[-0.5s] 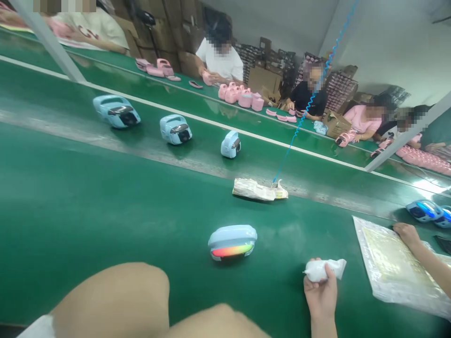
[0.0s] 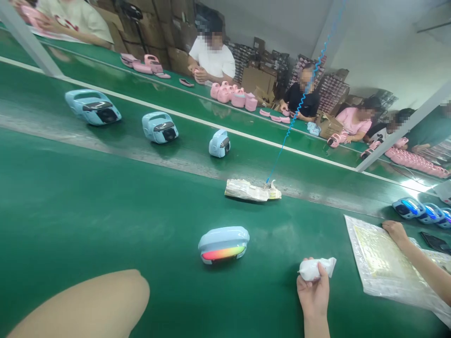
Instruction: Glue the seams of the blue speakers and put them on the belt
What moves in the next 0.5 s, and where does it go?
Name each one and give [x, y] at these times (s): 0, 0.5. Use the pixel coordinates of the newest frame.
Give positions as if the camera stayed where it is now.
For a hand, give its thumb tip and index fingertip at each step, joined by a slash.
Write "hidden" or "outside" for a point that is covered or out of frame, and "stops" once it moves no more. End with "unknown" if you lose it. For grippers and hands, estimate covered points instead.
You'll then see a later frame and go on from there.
right hand: [322, 257]/[316, 250] [317, 265]/[313, 263]

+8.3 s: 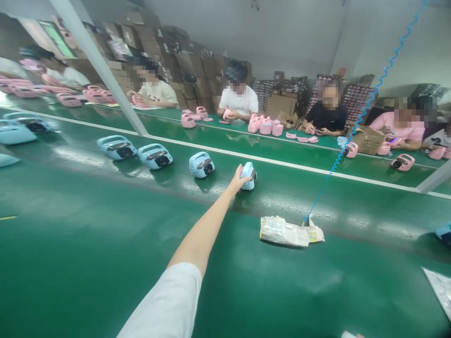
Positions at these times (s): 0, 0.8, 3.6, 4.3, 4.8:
light blue speaker: [248, 176] [230, 203] stops
white glue tube: hidden outside hidden hidden [371, 334]
left hand: [252, 172]/[247, 164] [224, 332]/[228, 304] unknown

